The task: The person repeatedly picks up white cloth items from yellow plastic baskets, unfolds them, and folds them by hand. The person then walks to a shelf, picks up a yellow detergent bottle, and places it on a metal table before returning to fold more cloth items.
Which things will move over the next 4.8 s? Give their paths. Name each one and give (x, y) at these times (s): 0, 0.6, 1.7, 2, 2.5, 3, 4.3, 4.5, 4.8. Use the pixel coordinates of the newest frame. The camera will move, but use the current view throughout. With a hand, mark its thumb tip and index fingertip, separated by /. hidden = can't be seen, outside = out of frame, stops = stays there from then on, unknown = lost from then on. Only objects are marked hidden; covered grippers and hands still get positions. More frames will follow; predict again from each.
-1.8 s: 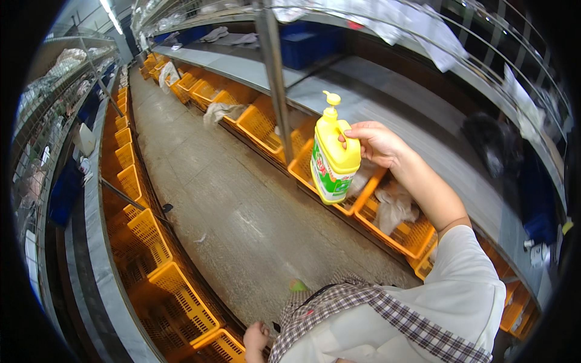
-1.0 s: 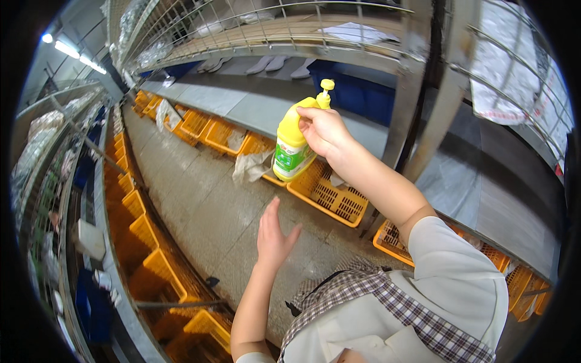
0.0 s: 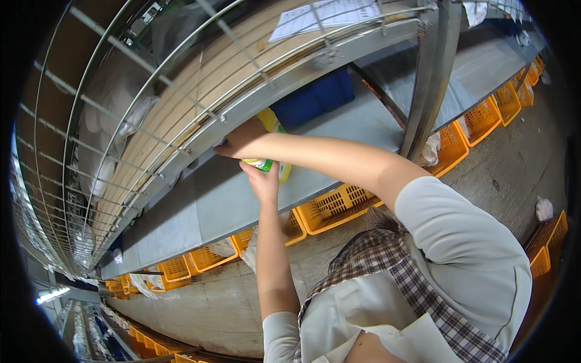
yellow detergent pump bottle: (269, 154) (262, 150) (281, 127) (278, 128) (270, 141) (286, 124) (286, 128) stops
left hand: (277, 160)/(244, 156) (274, 161)/(249, 156) (301, 146)/(270, 136) (296, 147)/(267, 138) (287, 155)/(263, 144) (308, 141)/(276, 136) (308, 141)/(276, 135) (307, 142)/(275, 136) (306, 142)/(280, 133)
right hand: (222, 151)/(222, 126) (220, 129)/(217, 110) (251, 72)/(252, 62) (252, 61)/(253, 51) (239, 73)/(237, 70) (240, 56)/(241, 47) (231, 87)/(231, 87) (229, 85)/(229, 80) unknown

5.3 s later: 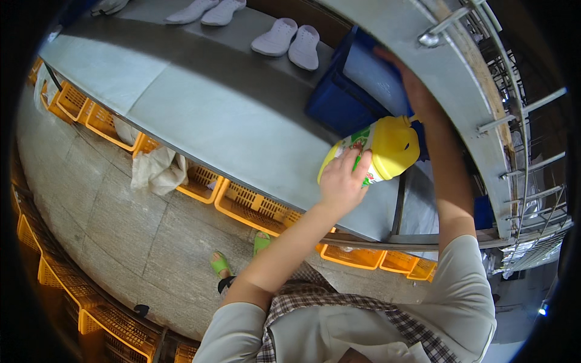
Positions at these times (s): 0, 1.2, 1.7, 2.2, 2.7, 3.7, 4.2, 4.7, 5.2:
yellow detergent pump bottle: (374, 152) (374, 148) (376, 146) (376, 145) (310, 145) (33, 101) hidden hidden hidden
left hand: (368, 176)/(370, 151) (366, 178)/(364, 147) (363, 175)/(363, 146) (363, 175)/(361, 146) (305, 178)/(277, 144) unknown

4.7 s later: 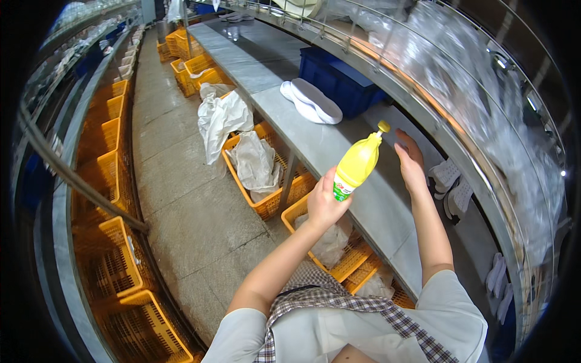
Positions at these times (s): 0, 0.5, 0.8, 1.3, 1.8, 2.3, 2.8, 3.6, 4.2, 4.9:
yellow detergent pump bottle: (356, 166) (281, 87) (275, 65) (296, 68) stops
left hand: (350, 193)/(336, 166) (280, 107)/(265, 87) (268, 80)/(263, 63) (288, 80)/(285, 66) (291, 85)/(291, 67) stops
right hand: (396, 144)/(396, 132) (351, 99)/(354, 95) (325, 71)/(331, 64) (338, 56)/(349, 52) (342, 47)/(355, 48) (331, 44)/(341, 39) (324, 42)/(336, 37) (329, 40)/(340, 44) (322, 41)/(334, 42) (324, 46)/(336, 47)

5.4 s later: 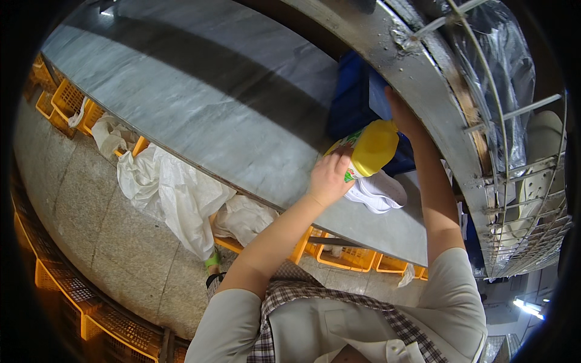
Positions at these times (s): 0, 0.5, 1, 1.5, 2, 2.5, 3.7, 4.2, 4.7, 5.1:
yellow detergent pump bottle: (367, 150) (366, 149) (366, 149) (367, 149) (354, 149) (190, 133) hidden hidden hidden hidden
left hand: (353, 177)/(351, 149) (353, 178)/(350, 151) (353, 178)/(349, 151) (353, 178)/(346, 150) (276, 222)/(273, 195) (132, 292)/(119, 282) (36, 227)/(38, 234) unknown
right hand: (391, 92)/(396, 87) (386, 97)/(393, 86) (385, 93)/(391, 84) (396, 141)/(403, 130) (385, 136)/(399, 118) (208, 97)/(209, 68) unknown

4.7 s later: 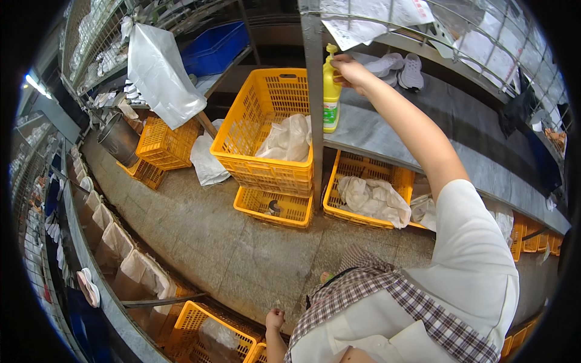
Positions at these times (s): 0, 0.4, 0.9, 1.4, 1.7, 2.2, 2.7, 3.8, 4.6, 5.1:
yellow detergent pump bottle: (331, 95) (338, 102) (390, 146) (275, 142) (216, 86) (206, 70) (195, 68) (202, 70) stops
yellow plastic basket: (271, 124) (271, 124) (271, 124) (275, 119) (269, 145) (259, 144) (261, 146) (263, 162) (269, 158) (269, 158)
white woven sack: (287, 139) (287, 139) (287, 139) (273, 137) (261, 159) (245, 163) (245, 154) (259, 159) (241, 137) (250, 133)
left hand: (283, 311)/(281, 312) (272, 287)/(269, 288) (234, 197)/(229, 196) (234, 162)/(238, 165) (234, 184)/(238, 184) (218, 207)/(222, 205) (206, 195)/(210, 200) (204, 190)/(204, 181) (197, 151)/(200, 148) (209, 145)/(209, 139)
right hand: (329, 61)/(331, 60) (338, 73)/(343, 63) (411, 137)/(405, 122) (287, 134)/(295, 122) (214, 77)/(218, 68) (200, 56)/(203, 51) (192, 58)/(198, 50) (265, 144)/(273, 139) (266, 150)/(283, 137) (285, 103)/(292, 101)

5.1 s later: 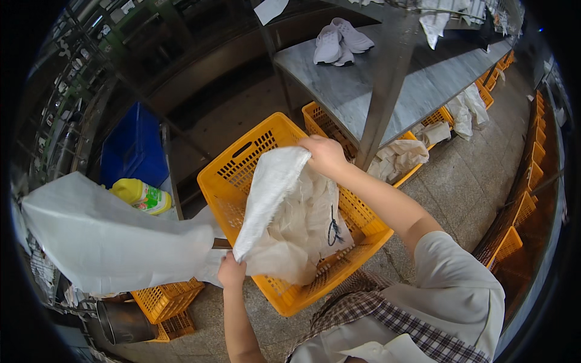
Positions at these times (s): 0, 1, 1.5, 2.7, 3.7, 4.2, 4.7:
white woven sack: (286, 213) (256, 184) (264, 185) (268, 186) (301, 223) (305, 234) (308, 225)
left hand: (238, 260)/(229, 254) (192, 179)/(185, 182) (213, 206)/(218, 208) (246, 234)/(228, 227) (284, 328)/(286, 319) (306, 340)/(303, 331) (292, 306)/(287, 303)
right hand: (299, 152)/(300, 144) (267, 113)/(276, 106) (305, 115)/(303, 117) (328, 211)/(325, 205) (405, 226)/(402, 222) (408, 241)/(411, 231) (403, 239)/(399, 240)

